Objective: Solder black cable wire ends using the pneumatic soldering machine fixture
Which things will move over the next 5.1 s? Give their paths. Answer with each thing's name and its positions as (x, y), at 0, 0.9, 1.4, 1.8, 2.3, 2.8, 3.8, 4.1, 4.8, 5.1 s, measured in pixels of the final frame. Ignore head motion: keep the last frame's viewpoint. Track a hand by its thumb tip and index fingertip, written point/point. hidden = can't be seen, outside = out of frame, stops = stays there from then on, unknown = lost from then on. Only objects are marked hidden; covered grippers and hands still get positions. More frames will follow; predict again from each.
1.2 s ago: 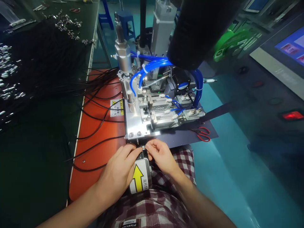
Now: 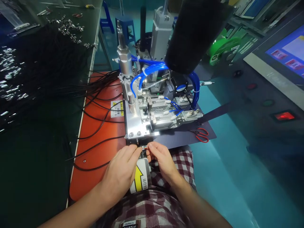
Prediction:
black cable with stripped wire ends: (100, 167) (97, 168) (97, 166) (96, 161) (100, 148) stops
black cable with stripped wire ends: hidden hidden hidden hidden hidden hidden (95, 179) (97, 171) (93, 175) (92, 175)
left hand: (134, 159)/(143, 150) (133, 157)/(143, 151) (121, 168)/(132, 154) (112, 177)/(117, 158) (112, 171)/(116, 153) unknown
right hand: (148, 143)/(146, 151) (144, 145)/(146, 151) (144, 147)/(145, 152) (144, 147)/(145, 152) (160, 148)/(159, 153) (167, 157)/(167, 163) (152, 176)/(151, 171) (170, 163)/(165, 162) (154, 167)/(155, 168) (153, 169)/(154, 171)

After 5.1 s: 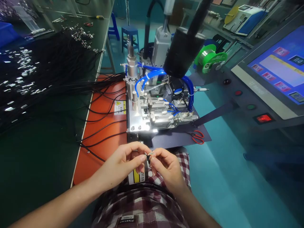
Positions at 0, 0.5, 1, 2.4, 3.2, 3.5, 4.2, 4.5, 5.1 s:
black cable with stripped wire ends: (99, 158) (98, 162) (96, 163) (94, 166) (97, 166) (99, 162) (98, 163) (98, 164) (100, 159)
left hand: (150, 157)/(151, 157) (149, 155)/(146, 157) (150, 164)/(147, 166) (144, 150)/(143, 156) (144, 151)/(144, 154) (144, 151)/(145, 151) (144, 149)/(143, 151) (140, 150)/(144, 150) (136, 148)/(144, 144)
right hand: (151, 158)/(151, 161) (146, 159)/(146, 164) (150, 158)/(147, 158) (143, 156)/(144, 163) (146, 149)/(147, 155) (146, 148)/(147, 155) (145, 148)/(146, 153) (146, 147)/(148, 152) (146, 141)/(147, 145)

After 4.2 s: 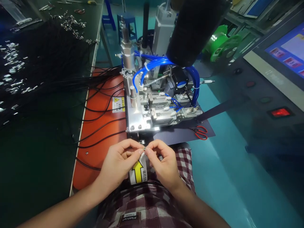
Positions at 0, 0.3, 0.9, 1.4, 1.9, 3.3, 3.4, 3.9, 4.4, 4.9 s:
black cable with stripped wire ends: (95, 168) (95, 169) (98, 162) stops
left hand: (145, 150)/(145, 152) (141, 151)/(145, 151) (136, 148)/(145, 143) (137, 149)/(144, 143) (136, 149)/(144, 144) (133, 150)/(143, 142) (132, 150)/(142, 142) (132, 152)/(142, 142) (133, 150)/(143, 142) (134, 150)/(142, 142)
right hand: (146, 148)/(147, 154) (147, 147)/(149, 152) (147, 141)/(148, 145) stops

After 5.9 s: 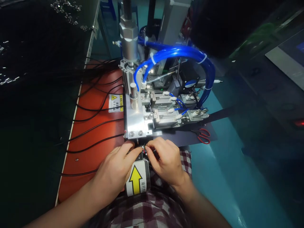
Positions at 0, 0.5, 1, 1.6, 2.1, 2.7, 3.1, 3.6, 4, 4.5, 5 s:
black cable with stripped wire ends: (89, 172) (89, 172) (89, 172) (90, 173) (89, 172) (90, 173) (89, 173) (89, 172) (89, 172) (88, 173) (83, 175)
left hand: (134, 157)/(143, 148) (133, 156)/(143, 149) (133, 157)/(143, 150) (132, 157)/(141, 148) (132, 157)/(141, 148) (130, 157)/(141, 148) (130, 157)/(141, 148) (131, 157)/(141, 148) (131, 157)/(141, 149) (132, 156)/(141, 150) (127, 157)/(137, 150)

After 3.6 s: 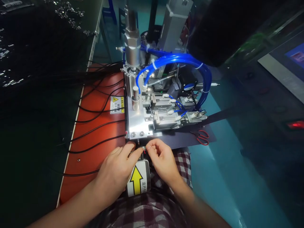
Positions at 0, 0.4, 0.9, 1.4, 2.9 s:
black cable with stripped wire ends: (91, 172) (91, 172) (90, 173) (86, 175) (77, 183)
left hand: (132, 157)/(141, 148) (132, 158)/(142, 149) (133, 157)/(142, 151) (128, 158)/(137, 150) (111, 178)/(122, 158)

